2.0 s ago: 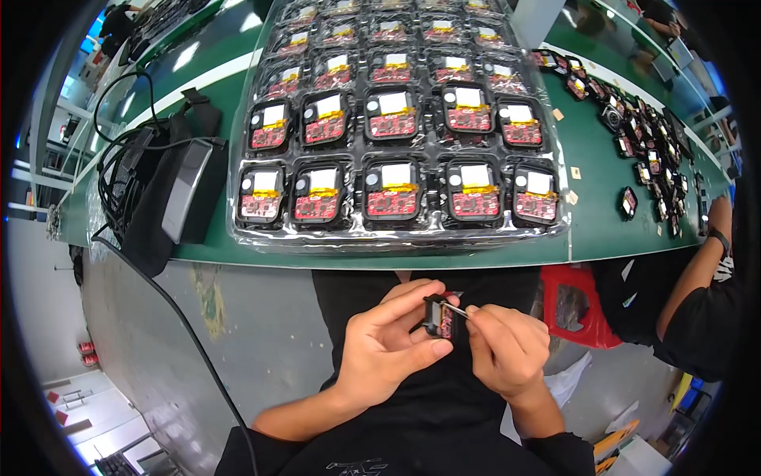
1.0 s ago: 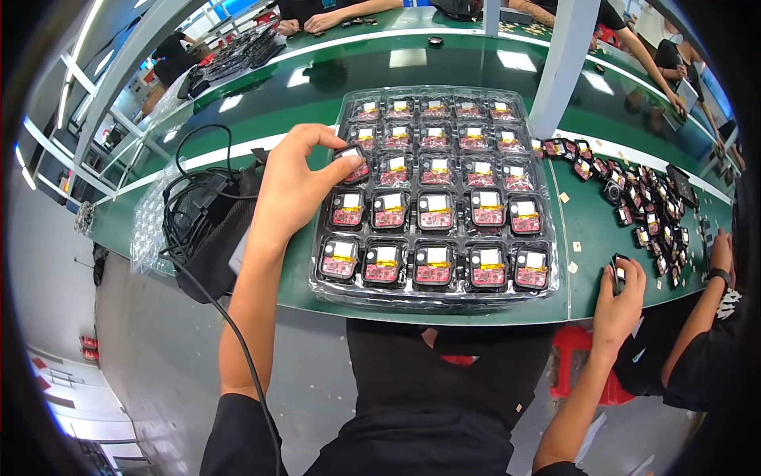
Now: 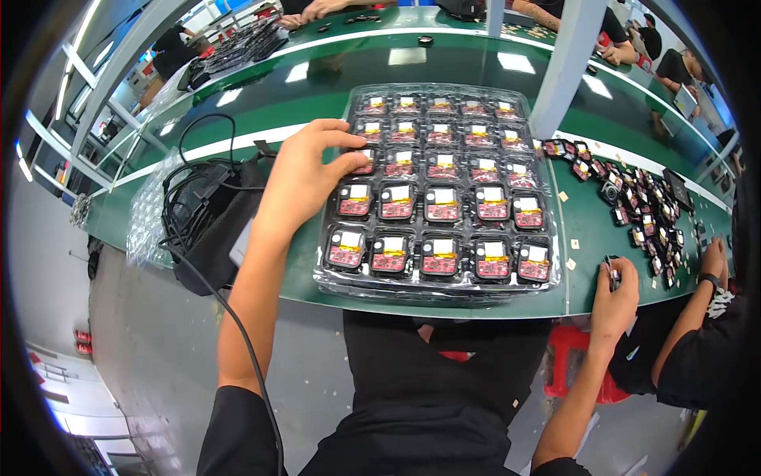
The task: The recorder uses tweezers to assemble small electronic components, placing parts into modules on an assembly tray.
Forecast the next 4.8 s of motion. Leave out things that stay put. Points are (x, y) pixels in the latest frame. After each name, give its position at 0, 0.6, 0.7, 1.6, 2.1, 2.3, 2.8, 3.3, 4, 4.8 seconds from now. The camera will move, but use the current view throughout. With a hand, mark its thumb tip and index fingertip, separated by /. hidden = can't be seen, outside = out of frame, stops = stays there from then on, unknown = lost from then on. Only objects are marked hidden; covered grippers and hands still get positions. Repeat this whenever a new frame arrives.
metal tweezers: (611, 269) (555, 399) (549, 398) (495, 346) (496, 347) (495, 348) (489, 349) (616, 301) (630, 272) (601, 335)
black module with red circuit board: (614, 274) (515, 369) (509, 370) (478, 344) (481, 348) (481, 348) (477, 350) (430, 323) (392, 157) (403, 159)
black module with red circuit board: hidden hidden hidden hidden hidden hidden hidden (632, 253) (632, 253) (588, 301)
left hand: (357, 158)/(354, 140) (473, 349)/(505, 351) (476, 345)/(512, 348) (475, 370)/(476, 320) (479, 374)/(481, 325) (483, 374)/(478, 323) (478, 375)/(479, 326) (442, 362)/(443, 280) (391, 154)/(390, 134) (509, 397)/(524, 372)
right hand: (607, 268)/(614, 262) (506, 397)/(520, 358) (502, 398)/(513, 359) (503, 353)/(507, 341) (499, 355)/(505, 343) (496, 356)/(503, 344) (494, 354)/(499, 345) (609, 296)/(616, 284) (619, 269)/(632, 262) (568, 324)/(598, 308)

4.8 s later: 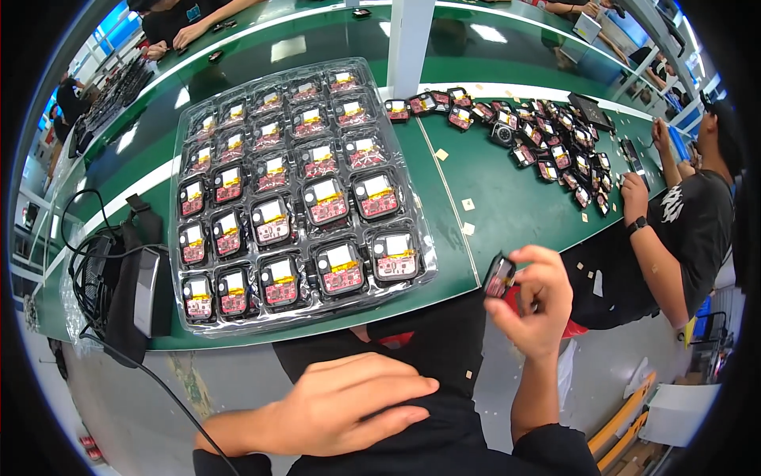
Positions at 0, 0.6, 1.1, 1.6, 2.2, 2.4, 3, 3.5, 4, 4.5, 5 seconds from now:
metal tweezers: (531, 305) (437, 358) (425, 343) (421, 343) (418, 345) (418, 344) (418, 342) (512, 268) (546, 194) (544, 197) (541, 295)
black module with red circuit board: (499, 276) (402, 362) (395, 356) (393, 355) (394, 355) (396, 355) (399, 354) (358, 407) (259, 181) (274, 171) (270, 172)
black module with red circuit board: hidden hidden hidden hidden hidden hidden hidden hidden (542, 185) (538, 187) (508, 250)
left hand: (421, 412)/(430, 384) (401, 392)/(401, 336) (410, 389)/(386, 336) (406, 385)/(387, 334) (406, 386)/(386, 331) (405, 385)/(388, 333) (410, 383)/(387, 334) (372, 445)/(341, 373) (252, 183)/(252, 150) (268, 166)/(265, 144) (360, 358)/(359, 339)
right hand: (488, 301)/(518, 277) (419, 383)/(426, 343) (441, 344)/(430, 337) (429, 346)/(428, 338) (421, 348)/(426, 340) (422, 347)/(426, 339) (425, 346)/(427, 339) (500, 260)/(502, 249) (538, 188)/(551, 190) (536, 190)/(550, 193) (496, 276)/(529, 248)

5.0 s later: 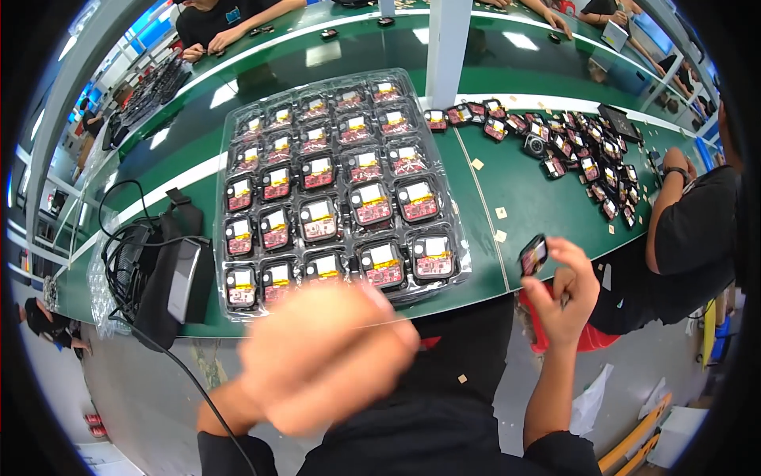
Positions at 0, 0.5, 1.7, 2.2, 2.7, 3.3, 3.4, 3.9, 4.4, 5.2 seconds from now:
metal tweezers: (564, 299) (509, 382) (442, 342) (440, 342) (441, 345) (437, 343) (438, 347) (571, 188) (551, 190) (569, 179)
black module with red circuit board: (534, 255) (454, 370) (428, 352) (426, 349) (427, 353) (426, 350) (426, 355) (352, 343) (360, 144) (353, 164)
left hand: (396, 342)/(398, 323) (432, 366)/(458, 336) (426, 375)/(418, 328) (420, 368)/(412, 327) (421, 372)/(413, 330) (425, 371)/(415, 329) (421, 376)/(413, 334) (349, 352)/(363, 311) (360, 142)/(359, 123) (361, 178)/(355, 153)
right hand: (522, 280)/(553, 253) (455, 392)/(470, 348) (448, 348)/(452, 338) (447, 346)/(449, 335) (446, 350)/(450, 340) (448, 347)/(449, 340) (448, 347)/(451, 337) (560, 185)/(580, 168) (535, 193)/(551, 162) (615, 160)/(623, 149)

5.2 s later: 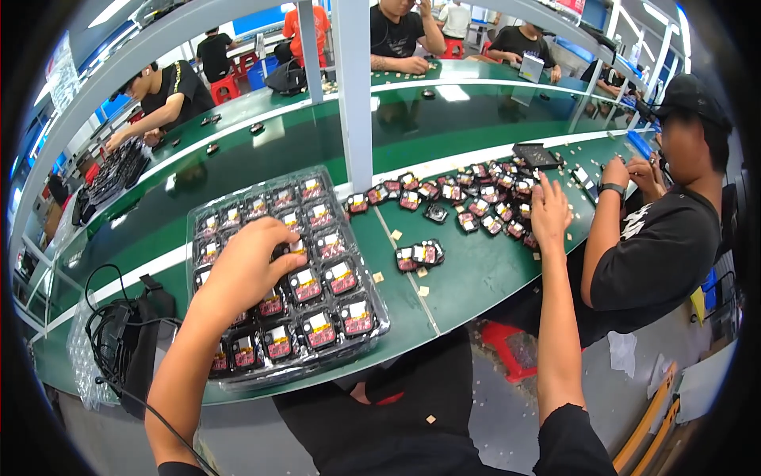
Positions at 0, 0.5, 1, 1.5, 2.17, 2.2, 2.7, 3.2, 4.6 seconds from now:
metal tweezers: (488, 222) (498, 214) (433, 246) (401, 333) (433, 417) (430, 420) (394, 375) (395, 386) (395, 388)
black module with red circuit board: hidden hidden (377, 276) (383, 333) (393, 409) (390, 411) (365, 408) (387, 401) (390, 402)
pile of black and red modules: (502, 205) (477, 204) (431, 224) stops
left hand: (297, 262)/(290, 242) (295, 262)/(288, 241) (291, 261)/(284, 234) (353, 396)/(356, 391) (377, 406)/(384, 383) (377, 407)/(385, 383) (367, 420)/(356, 380) (381, 415)/(360, 377) (381, 418)/(361, 377)
right hand: (533, 190)/(540, 177) (487, 208)/(487, 197) (426, 243)/(425, 222) (396, 323)/(392, 298) (407, 415)/(402, 380) (406, 417)/(400, 382) (402, 405)/(390, 360) (412, 389)/(403, 376) (406, 393)/(398, 380)

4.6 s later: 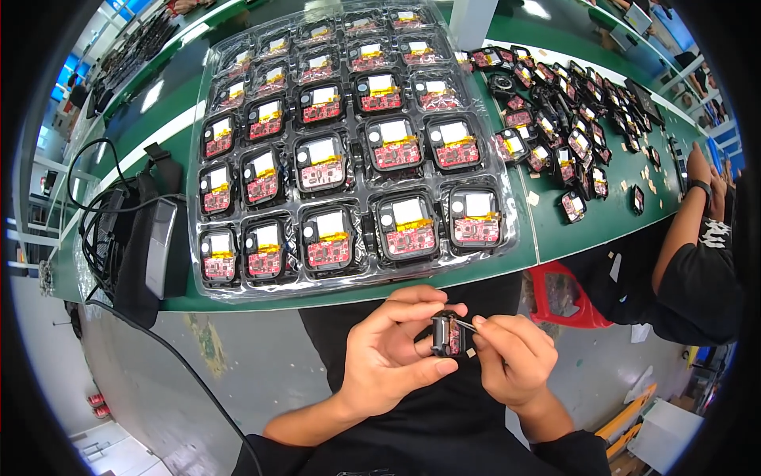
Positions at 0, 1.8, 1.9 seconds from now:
metal tweezers: (467, 325) (566, 245) (562, 246)
black module with red circuit board: (448, 336) (424, 95) (423, 92)
black module with red circuit board: (572, 206) (556, 217) (556, 217)
left hand: (447, 369)/(439, 309) (434, 87)/(422, 67) (434, 82)/(422, 58)
right hand: (476, 331)/(478, 317) (544, 232)/(571, 205) (540, 234)/(569, 205)

